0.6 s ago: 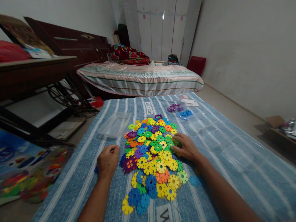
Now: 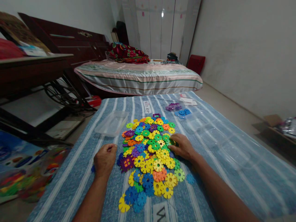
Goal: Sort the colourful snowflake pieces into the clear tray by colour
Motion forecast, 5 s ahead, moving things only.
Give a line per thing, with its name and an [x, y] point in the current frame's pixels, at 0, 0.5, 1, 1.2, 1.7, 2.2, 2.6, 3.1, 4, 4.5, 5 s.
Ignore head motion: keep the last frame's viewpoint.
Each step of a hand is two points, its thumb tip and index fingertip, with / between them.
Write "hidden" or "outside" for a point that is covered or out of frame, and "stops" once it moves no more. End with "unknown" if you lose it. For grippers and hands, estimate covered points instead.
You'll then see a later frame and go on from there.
green snowflake piece: [173, 142] [172, 141] [198, 118] [199, 124] stops
green snowflake piece: hidden hidden hidden hidden [165, 137] [166, 135] [192, 118] [197, 123] stops
right hand: [168, 146]/[168, 141] [171, 140]/[171, 141] [196, 116]/[194, 116] [177, 128]/[175, 127] [165, 141]/[164, 141] [166, 136]/[166, 136] [190, 121]/[189, 120] [177, 137]/[173, 138] [179, 142]/[177, 142] [179, 145]/[175, 141] [179, 142]/[178, 140]

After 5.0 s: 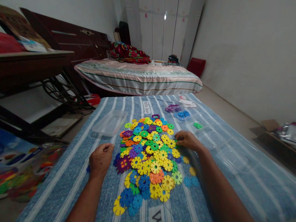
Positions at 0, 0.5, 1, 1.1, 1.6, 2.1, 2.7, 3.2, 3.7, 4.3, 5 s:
green snowflake piece: [176, 141] [175, 139] [197, 127] [198, 126] [198, 126] [198, 126] [198, 126] hidden hidden hidden hidden
green snowflake piece: hidden hidden hidden hidden hidden hidden hidden hidden hidden [168, 151] [185, 137]
right hand: [177, 144]/[176, 142] [176, 137]/[177, 139] [194, 124]/[192, 123] [188, 126]/[185, 127] [175, 135]/[172, 136] [166, 147]/[164, 142] [164, 155]/[162, 149] [173, 134]/[173, 136] [168, 146]/[165, 146] [166, 154]/[166, 153] [183, 129]/[182, 129]

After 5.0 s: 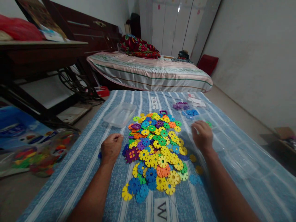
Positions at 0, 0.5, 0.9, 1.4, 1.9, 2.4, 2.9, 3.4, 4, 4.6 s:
green snowflake piece: [192, 134] [206, 125] [206, 125] [206, 125] [206, 125] [206, 125] [206, 125] hidden hidden hidden
green snowflake piece: [178, 123] [178, 123] [178, 123] [178, 123] [178, 123] [176, 123] [183, 122] [205, 125] hidden hidden
right hand: [192, 126]/[190, 126] [173, 145]/[171, 140] [197, 139]/[193, 138] [200, 130]/[196, 127] [178, 128]/[177, 127] [176, 125]/[176, 125] [182, 122]/[181, 121] [179, 124]/[177, 123] [174, 124]/[175, 123] [180, 123]/[181, 125]

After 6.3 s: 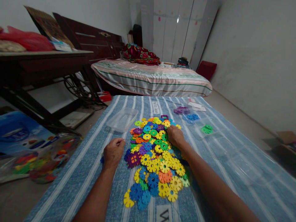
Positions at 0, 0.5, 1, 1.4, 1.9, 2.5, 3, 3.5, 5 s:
green snowflake piece: [166, 129] [178, 127] [216, 128] stops
green snowflake piece: hidden hidden hidden hidden [177, 146] [175, 145] [175, 144] [194, 127] [204, 131]
right hand: [168, 131]/[167, 133] [183, 126]/[180, 130] [180, 137]/[177, 138] [177, 142]/[174, 143] [174, 149]/[173, 145] [174, 148]/[175, 146] [176, 140]/[177, 146] [196, 126]/[195, 130] [165, 149]/[163, 142]

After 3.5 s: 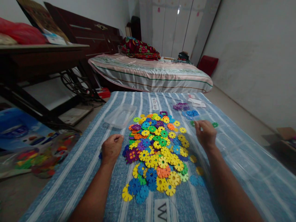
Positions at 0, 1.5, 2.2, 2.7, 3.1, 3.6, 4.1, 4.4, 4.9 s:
green snowflake piece: [193, 123] [203, 127] hidden hidden hidden hidden hidden hidden hidden
green snowflake piece: hidden [164, 135] [172, 134] [204, 125] [207, 126] hidden hidden hidden hidden
right hand: [195, 123]/[194, 127] [163, 146]/[161, 138] [173, 137]/[170, 139] [202, 125]/[202, 119] [188, 132]/[185, 130] [192, 134]/[192, 136] [191, 129]/[187, 128] [193, 128]/[189, 126] [180, 135]/[180, 140]

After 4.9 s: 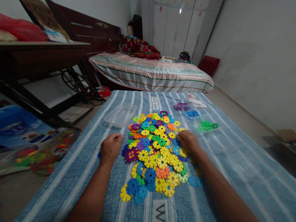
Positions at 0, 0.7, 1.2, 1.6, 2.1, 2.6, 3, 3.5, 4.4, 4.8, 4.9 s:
green snowflake piece: hidden hidden hidden [163, 143] [162, 143] [161, 141] [206, 127] hidden hidden hidden hidden
green snowflake piece: hidden hidden hidden hidden hidden hidden hidden [156, 138] [156, 138] [163, 135] [170, 130]
right hand: [180, 135]/[180, 140] [179, 135]/[179, 140] [179, 135]/[179, 140] [175, 136]/[173, 137] [162, 145]/[163, 146] [163, 140]/[164, 146] [179, 128]/[177, 131] [178, 132]/[175, 133] [156, 140]/[158, 141] [164, 133]/[165, 138] [170, 129]/[171, 133]

